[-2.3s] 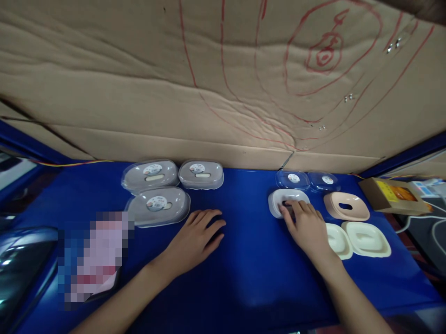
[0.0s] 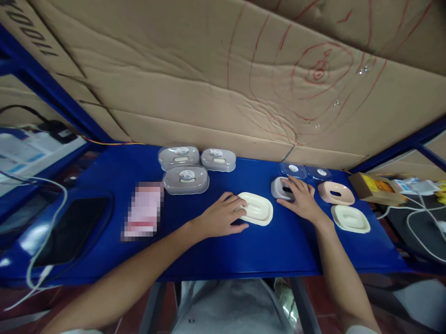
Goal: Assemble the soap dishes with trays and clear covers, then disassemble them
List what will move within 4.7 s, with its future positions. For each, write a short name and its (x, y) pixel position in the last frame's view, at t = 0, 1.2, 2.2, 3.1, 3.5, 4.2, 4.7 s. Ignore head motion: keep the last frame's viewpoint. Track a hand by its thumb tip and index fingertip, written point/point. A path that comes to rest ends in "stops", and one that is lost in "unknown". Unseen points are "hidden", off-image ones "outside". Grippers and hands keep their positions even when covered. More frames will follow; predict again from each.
gray slotted soap dish: (285, 189) (254, 204) (251, 209) (250, 205) stops
clear cover with round sticker: (293, 171) (293, 171) (283, 179) (271, 190) (256, 202) (247, 209) (248, 210)
left hand: (247, 225)/(245, 218) (243, 217)/(250, 193) (244, 226)/(252, 195) (243, 222)/(248, 190) (243, 223)/(244, 184) (237, 228)/(243, 196) (237, 218)/(240, 194)
right hand: (279, 200)/(282, 182) (259, 223)/(257, 192) (277, 190)/(280, 178) (273, 206)/(277, 184) (264, 219)/(262, 197) (255, 229)/(251, 205) (256, 222)/(250, 206)

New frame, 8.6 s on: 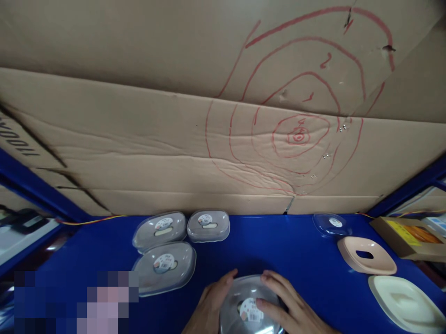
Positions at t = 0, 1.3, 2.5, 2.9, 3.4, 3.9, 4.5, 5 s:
gray slotted soap dish: (249, 307) (251, 305) (254, 311) (253, 313) (253, 312) (252, 311) (253, 314) (253, 317)
clear cover with round sticker: (250, 308) (251, 304) (253, 311) (253, 314) (253, 313) (252, 312) (253, 314) (252, 317)
left hand: (239, 306)/(239, 268) outside/(244, 282) (240, 333)/(240, 286) outside/(240, 290) outside/(239, 287) outside/(239, 288) outside/(241, 288) outside/(243, 290)
right hand: (268, 332)/(254, 303) (268, 333)/(253, 293) outside/(252, 289) outside/(253, 290) outside/(253, 290) outside/(251, 286) outside/(253, 288) unknown

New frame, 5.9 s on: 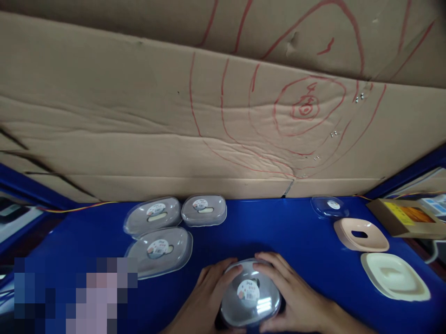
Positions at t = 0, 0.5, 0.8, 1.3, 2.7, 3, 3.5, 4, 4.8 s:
cream soap dish tray: hidden hidden hidden hidden (250, 290) (249, 290) (248, 283) (249, 280) (249, 280)
gray slotted soap dish: (249, 292) (250, 292) (250, 292) (250, 293) (250, 295) (249, 294) (248, 287) (249, 284) (249, 283)
clear cover with round sticker: (249, 292) (249, 292) (249, 292) (249, 293) (249, 304) (249, 304) (248, 298) (250, 293) (252, 295)
left hand: (234, 332)/(240, 270) (235, 333)/(239, 270) (235, 331)/(240, 269) outside/(240, 270) (236, 318)/(239, 272) (238, 316)/(241, 273) (237, 313)/(238, 267) (238, 307)/(229, 254) (241, 317)/(239, 273)

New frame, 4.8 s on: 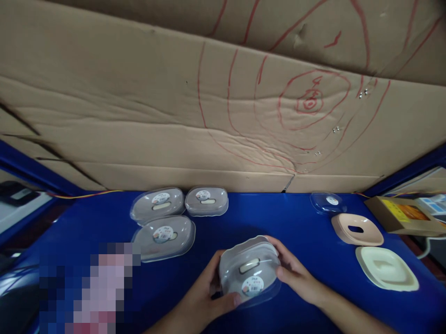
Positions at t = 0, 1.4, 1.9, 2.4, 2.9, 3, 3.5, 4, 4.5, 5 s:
cream soap dish tray: (249, 265) (249, 268) (247, 276) (247, 276) (247, 277) (247, 277) (247, 278) (245, 285) hidden hidden
gray slotted soap dish: (249, 268) (249, 271) (247, 280) (247, 280) (247, 280) (247, 281) (247, 281) (243, 292) (241, 286) (241, 285)
clear cover with round sticker: (251, 278) (250, 283) (247, 291) (247, 291) (248, 293) (248, 293) (248, 293) (242, 297) (239, 288) (240, 284)
left hand: (240, 296)/(239, 259) (240, 299)/(241, 266) (237, 294)/(240, 257) (237, 293)/(240, 259) (239, 295)/(239, 262) (239, 294)/(239, 260) (237, 289)/(239, 259) (235, 273)/(241, 261) (231, 267)/(235, 256) outside/(243, 261)
right hand: (278, 272)/(261, 239) (276, 279)/(261, 241) (273, 294)/(258, 246) (274, 291)/(257, 247) (275, 288)/(259, 247) (275, 288)/(259, 247) (275, 298)/(261, 242) outside/(257, 261) outside/(248, 258) (264, 321)/(252, 253)

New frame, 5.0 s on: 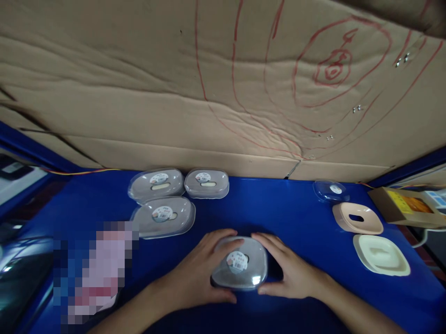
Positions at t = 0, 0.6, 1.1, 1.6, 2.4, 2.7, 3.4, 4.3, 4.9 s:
gray slotted soap dish: (239, 263) (242, 265) (242, 267) (239, 266) (238, 251) (238, 251) (239, 253) stops
clear cover with round sticker: (238, 263) (241, 264) (242, 266) (238, 264) (237, 249) (237, 249) (238, 251) stops
left hand: (233, 306)/(242, 242) (236, 302)/(244, 244) (233, 307)/(245, 246) (230, 301)/(243, 243) (238, 282)/(236, 230) (236, 282)/(237, 233) (237, 282)/(240, 234) (237, 286)/(239, 233) (238, 290)/(240, 235)
right hand: (259, 295)/(251, 236) (257, 304)/(248, 238) (258, 304)/(248, 239) (252, 304)/(249, 236) (255, 272)/(253, 230) (256, 274)/(253, 232) (255, 279)/(253, 233) (255, 276)/(252, 233) (256, 281)/(253, 233)

